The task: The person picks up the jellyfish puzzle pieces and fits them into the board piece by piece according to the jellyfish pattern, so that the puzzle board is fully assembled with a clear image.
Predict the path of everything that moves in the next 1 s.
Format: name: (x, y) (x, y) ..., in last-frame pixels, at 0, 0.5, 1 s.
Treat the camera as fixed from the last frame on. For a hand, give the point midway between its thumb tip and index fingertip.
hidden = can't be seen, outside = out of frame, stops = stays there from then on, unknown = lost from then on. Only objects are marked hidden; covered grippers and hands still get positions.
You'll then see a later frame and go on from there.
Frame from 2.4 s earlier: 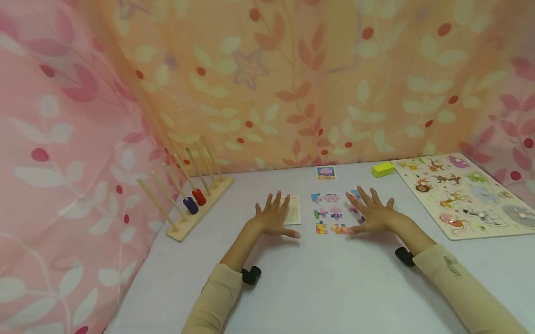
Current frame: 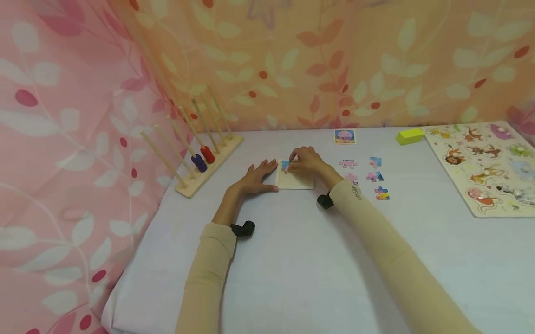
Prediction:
right hand: (289, 165) (286, 166) (297, 155)

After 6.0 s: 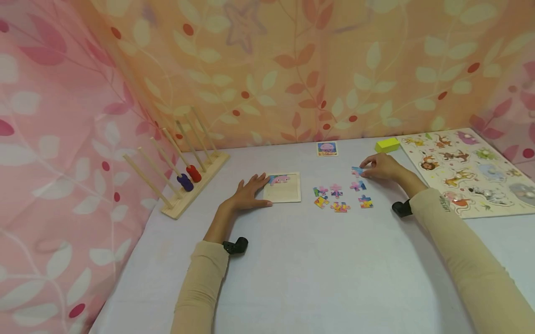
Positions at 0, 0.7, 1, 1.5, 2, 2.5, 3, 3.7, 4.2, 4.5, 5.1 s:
light blue corner puzzle piece: hidden (348, 168) (315, 170) (293, 178) (292, 178) (292, 178) (293, 177) (293, 177) (293, 177) (293, 177) hidden
green and pink edge puzzle piece: (320, 191) (320, 191) (320, 191) (320, 191) (320, 191) (320, 191) (320, 191) (319, 190) (318, 190) (314, 186) (281, 183)

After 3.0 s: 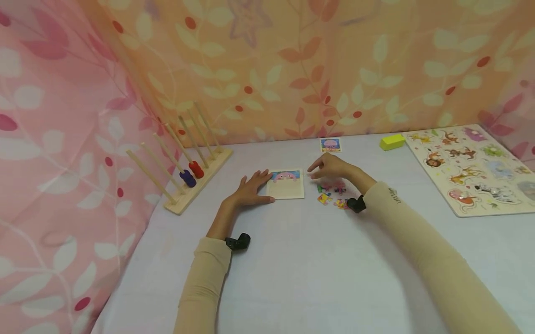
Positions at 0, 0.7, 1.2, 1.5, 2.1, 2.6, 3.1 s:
green and pink edge puzzle piece: (323, 187) (323, 187) (322, 187) (317, 184) (285, 179) (276, 181) (275, 182)
right hand: (310, 175) (325, 188) (325, 188) (319, 185) (287, 180) (277, 182) (277, 183)

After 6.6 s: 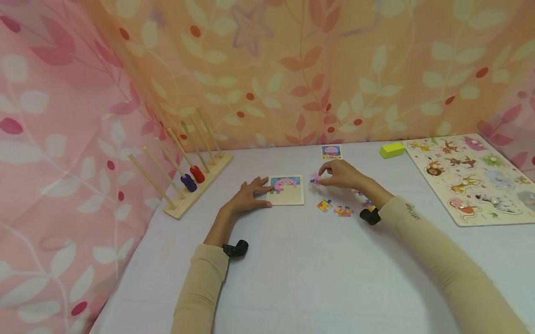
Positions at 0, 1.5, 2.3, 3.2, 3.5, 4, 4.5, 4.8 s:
pink and purple center puzzle piece: (315, 179) (282, 188) stops
pink and dark blue edge puzzle piece: (359, 192) (359, 192) hidden (360, 189) (360, 189) (356, 187) (331, 179) (316, 180)
right hand: (319, 181) (281, 188) (307, 174) (362, 190) (364, 190) (360, 189) (336, 180) (320, 181)

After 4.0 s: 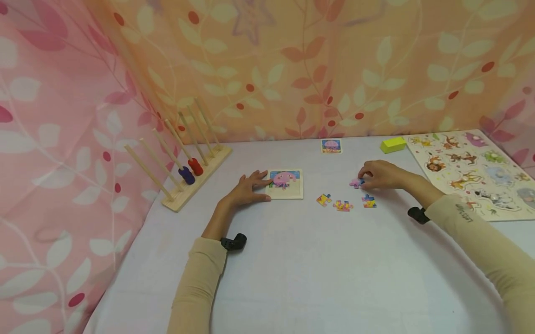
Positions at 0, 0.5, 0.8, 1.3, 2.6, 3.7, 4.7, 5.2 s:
pink and dark blue edge puzzle piece: (357, 183) (331, 174) (317, 175) (294, 181) stops
yellow corner puzzle piece: (324, 199) (324, 199) (324, 199) (324, 199) (324, 199) (303, 192) (273, 191) (273, 192)
right hand: (360, 184) (336, 176) (320, 176) (296, 183) (314, 181) (306, 195) (272, 192) (271, 193)

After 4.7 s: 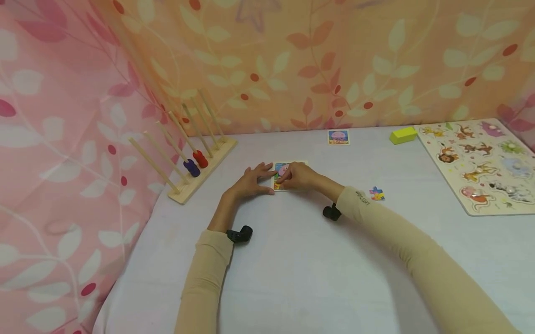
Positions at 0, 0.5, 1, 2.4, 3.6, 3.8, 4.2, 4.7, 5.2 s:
orange and pink edge puzzle piece: hidden hidden hidden (349, 198) (297, 180) (292, 181) stops
right hand: (278, 186) (276, 186) (278, 184) (355, 196) (301, 180) (297, 181) (288, 180) (285, 184) (292, 178)

